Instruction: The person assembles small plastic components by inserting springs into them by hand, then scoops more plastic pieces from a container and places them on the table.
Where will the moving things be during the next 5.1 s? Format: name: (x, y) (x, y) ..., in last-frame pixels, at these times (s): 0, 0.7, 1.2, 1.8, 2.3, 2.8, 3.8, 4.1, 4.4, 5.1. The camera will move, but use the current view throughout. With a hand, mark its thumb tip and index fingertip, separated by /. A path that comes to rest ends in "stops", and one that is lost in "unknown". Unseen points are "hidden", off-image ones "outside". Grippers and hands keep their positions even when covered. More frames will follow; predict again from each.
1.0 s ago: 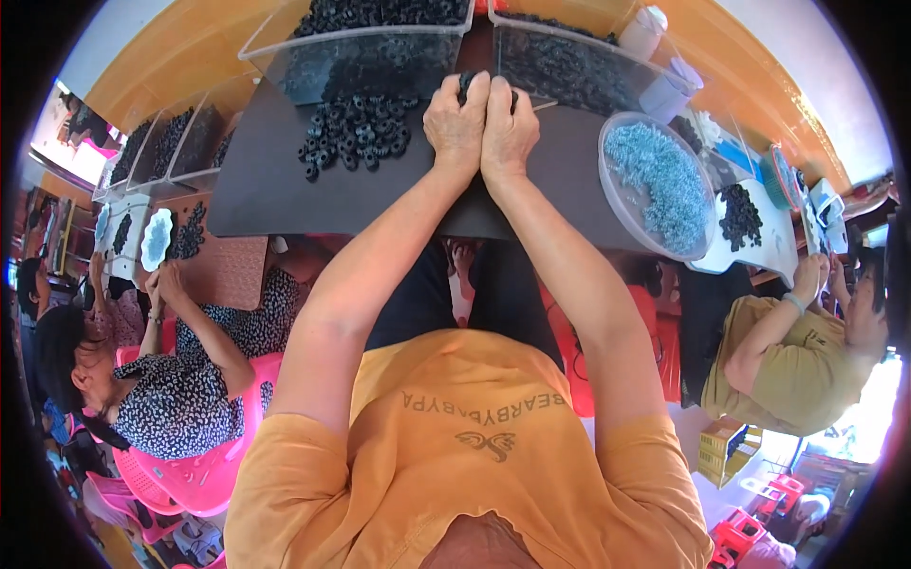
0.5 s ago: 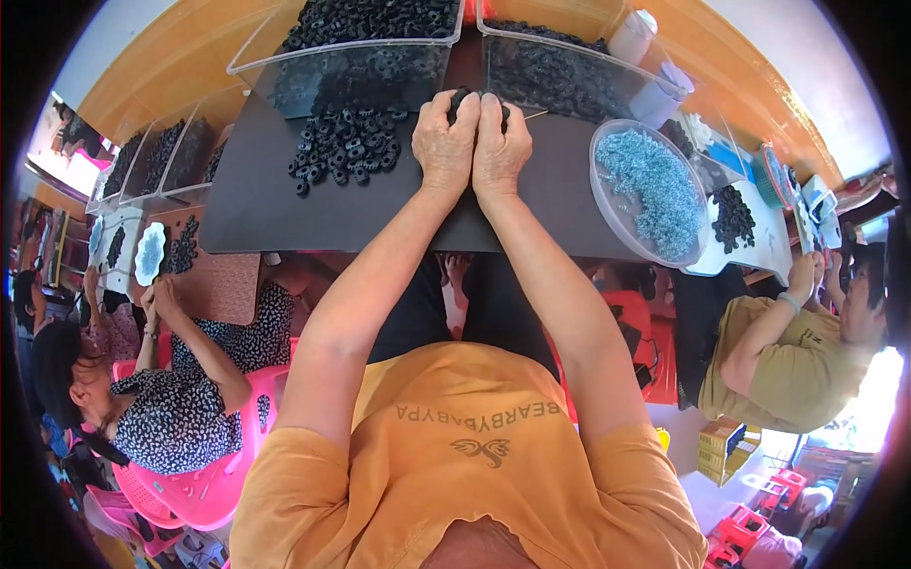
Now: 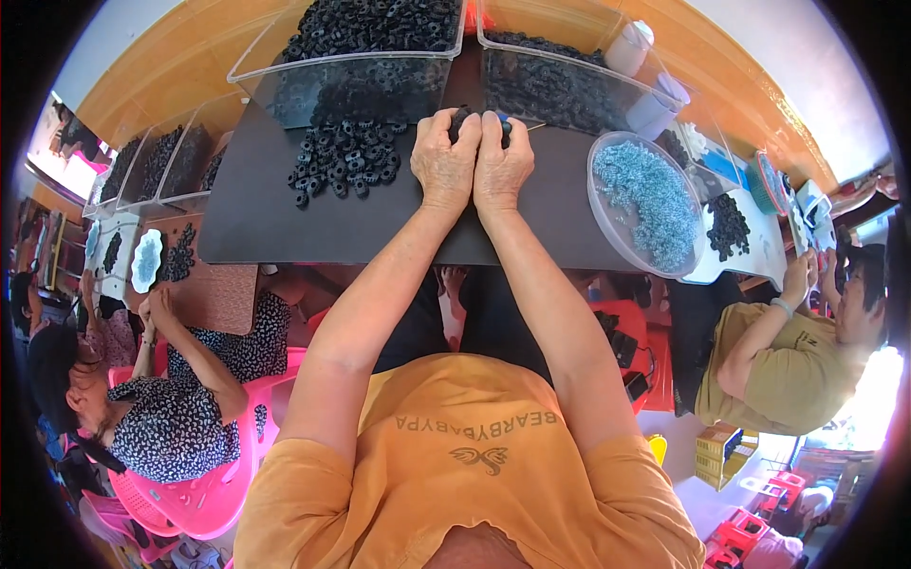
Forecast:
handful of black plastic pieces: (467, 122) (464, 121) (462, 120) (463, 163) stops
left hand: (473, 120)/(459, 113) (467, 127)/(455, 128) (462, 129)/(452, 136) (431, 107)/(441, 112) (445, 109)/(446, 106) (424, 137)/(426, 133) (384, 176)/(374, 148) (388, 175)/(372, 145) (384, 171)/(371, 149) (359, 182)/(354, 168)
right hand: (491, 114)/(493, 120) (484, 123)/(491, 121) (480, 124)/(485, 114) (488, 123)/(480, 122) (481, 111)/(486, 96) (478, 120)/(480, 96) (502, 129)/(504, 97) (516, 133)/(512, 109) (519, 132)/(513, 112) (518, 141)/(508, 115)

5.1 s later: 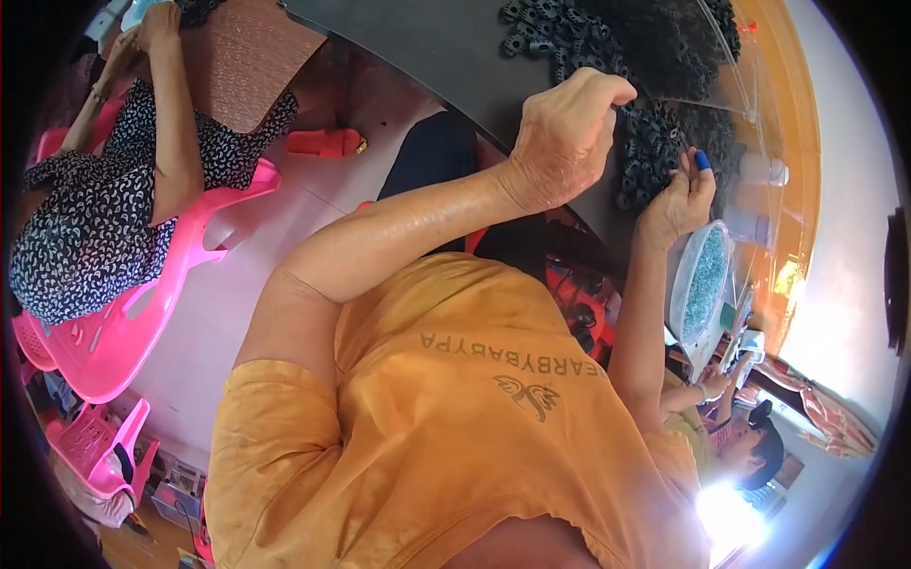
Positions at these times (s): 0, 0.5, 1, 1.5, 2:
left hand: (612, 107)/(627, 96) (597, 129)/(617, 126) (514, 80)/(533, 76) (518, 90)/(541, 79) (520, 93)/(543, 77)

